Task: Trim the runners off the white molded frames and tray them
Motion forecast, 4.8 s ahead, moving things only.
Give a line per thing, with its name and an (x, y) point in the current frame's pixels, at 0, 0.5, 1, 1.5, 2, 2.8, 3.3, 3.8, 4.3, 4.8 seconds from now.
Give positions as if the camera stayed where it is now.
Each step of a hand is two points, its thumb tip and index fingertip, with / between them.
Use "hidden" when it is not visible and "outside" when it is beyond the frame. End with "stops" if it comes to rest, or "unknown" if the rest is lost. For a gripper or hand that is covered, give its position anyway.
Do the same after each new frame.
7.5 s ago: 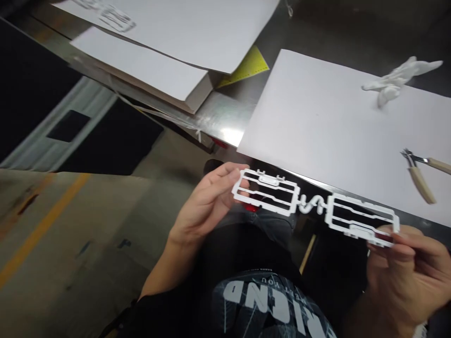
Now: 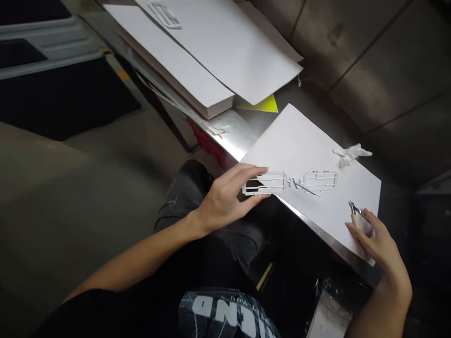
white molded plastic frame: (264, 183) (266, 176) (262, 171) (275, 191) (275, 195) (276, 192) (277, 182) (285, 195) stops
white molded plastic frame: (320, 180) (309, 173) (310, 161) (358, 180) (356, 186) (354, 179) (372, 157) (369, 186) (359, 183) (351, 180)
white S-shaped runner with spike: (295, 182) (290, 175) (290, 165) (314, 184) (315, 189) (313, 185) (315, 173) (324, 193) (322, 192) (318, 190)
beige-handled flush cutters: (357, 215) (340, 217) (338, 223) (311, 213) (311, 211) (309, 201) (319, 202) (317, 207) (318, 207) (316, 205)
left hand: (265, 193)/(266, 171) (270, 186)/(268, 165) (268, 152)/(271, 175) (280, 174)/(284, 193) (282, 179)/(284, 197) (274, 170)/(287, 196) (275, 203)/(281, 168) (277, 207)/(288, 182) (281, 213)/(291, 187) (280, 211)/(288, 181)
right hand: (349, 221)/(360, 211) (334, 221)/(337, 210) (332, 229)/(323, 218) (311, 217)/(299, 214) (311, 214)/(301, 222) (307, 207)/(306, 219) (320, 209)/(308, 198) (315, 214)/(305, 207) (314, 212)/(306, 204) (312, 212)/(305, 202)

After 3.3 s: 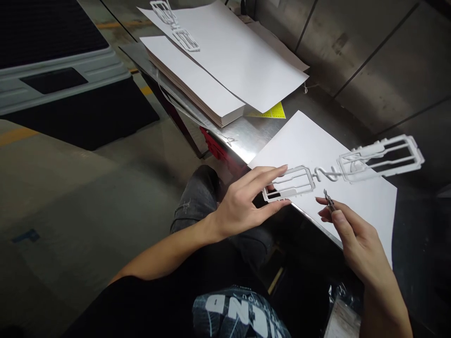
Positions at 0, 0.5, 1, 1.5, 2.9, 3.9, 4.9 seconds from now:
white molded plastic frame: (289, 184) (298, 197) (298, 201) (296, 199) (277, 186) (283, 199) (295, 191)
white molded plastic frame: (381, 159) (380, 186) (370, 184) (361, 181) (347, 165) (360, 190) (360, 183)
white S-shaped runner with spike: (326, 175) (336, 194) (335, 194) (330, 191) (312, 176) (320, 194) (326, 187)
beige-handled flush cutters: (330, 204) (328, 208) (329, 209) (327, 206) (322, 208) (316, 211) (320, 200)
left hand: (288, 204)/(293, 170) (290, 208)/(300, 184) (294, 214)/(303, 188) (292, 212)/(300, 183) (287, 174)/(293, 184) (294, 189)/(297, 201) (298, 204)/(304, 176)
right hand: (331, 210)/(319, 201) (327, 215)/(316, 209) (326, 214)/(317, 206) (324, 213)/(317, 204) (322, 216)/(313, 207) (316, 217)/(306, 213) (318, 206)/(311, 207)

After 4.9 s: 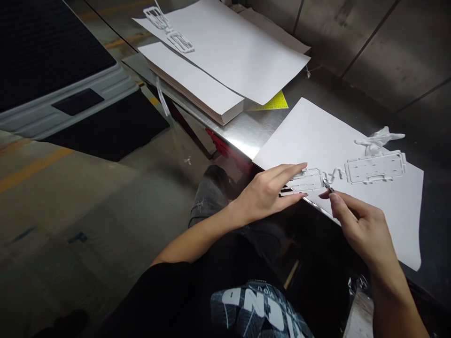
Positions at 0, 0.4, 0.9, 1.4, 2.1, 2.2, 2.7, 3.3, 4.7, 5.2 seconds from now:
white molded plastic frame: (301, 183) (304, 186) (295, 176) (279, 162) stops
white molded plastic frame: (375, 168) (332, 157) (332, 157) (328, 152) (287, 170) (290, 175) (299, 195) (299, 196) (287, 193) (287, 196)
white S-shaped runner with spike: (335, 176) (315, 159) (315, 159) (322, 164) (318, 172) (323, 177) (333, 192) (334, 193) (323, 184) (324, 188)
beige-handled flush cutters: (330, 191) (360, 194) (339, 180) (387, 136) (376, 222) (329, 211) (328, 205) (329, 205) (324, 205) (323, 206)
left hand: (306, 196)/(311, 166) (310, 203)/(311, 171) (300, 185)/(297, 160) (294, 164)/(287, 143) (297, 176)/(285, 159) (298, 183)/(287, 163) (303, 204)/(300, 184) (303, 207)/(309, 184) (298, 192)/(300, 201) (300, 196)/(299, 206)
right hand: (328, 196)/(321, 199) (362, 199)/(336, 182) (333, 180)/(321, 178) (342, 148)/(355, 148) (357, 221)/(348, 211) (324, 219)/(316, 214) (322, 212)/(313, 207) (321, 212)/(315, 208) (322, 212)/(313, 210) (320, 214)/(315, 218)

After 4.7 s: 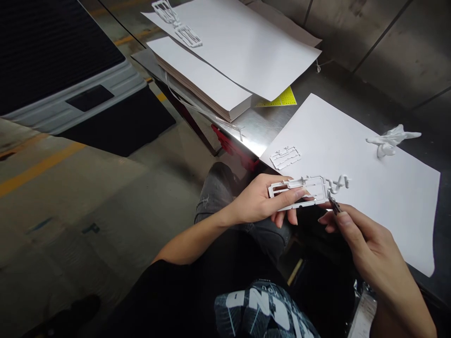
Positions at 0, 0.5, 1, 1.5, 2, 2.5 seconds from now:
white molded plastic frame: (297, 192) (297, 196) (310, 188) (315, 186) (315, 194) (304, 197)
white S-shaped runner with spike: (338, 184) (338, 188) (347, 184) (383, 192) stops
beige-handled flush cutters: (335, 206) (334, 206) (339, 197) (362, 197) (353, 203) (345, 229)
left hand: (309, 191)/(310, 201) (311, 196)/(308, 206) (311, 202)/(319, 171) (317, 200)/(324, 173) (316, 208)/(324, 179) (307, 212)/(306, 187)
right hand: (333, 213)/(322, 211) (331, 215)/(324, 218) (337, 205)/(335, 217) (355, 203)/(339, 203) (346, 209)/(337, 189) (333, 235)/(333, 206)

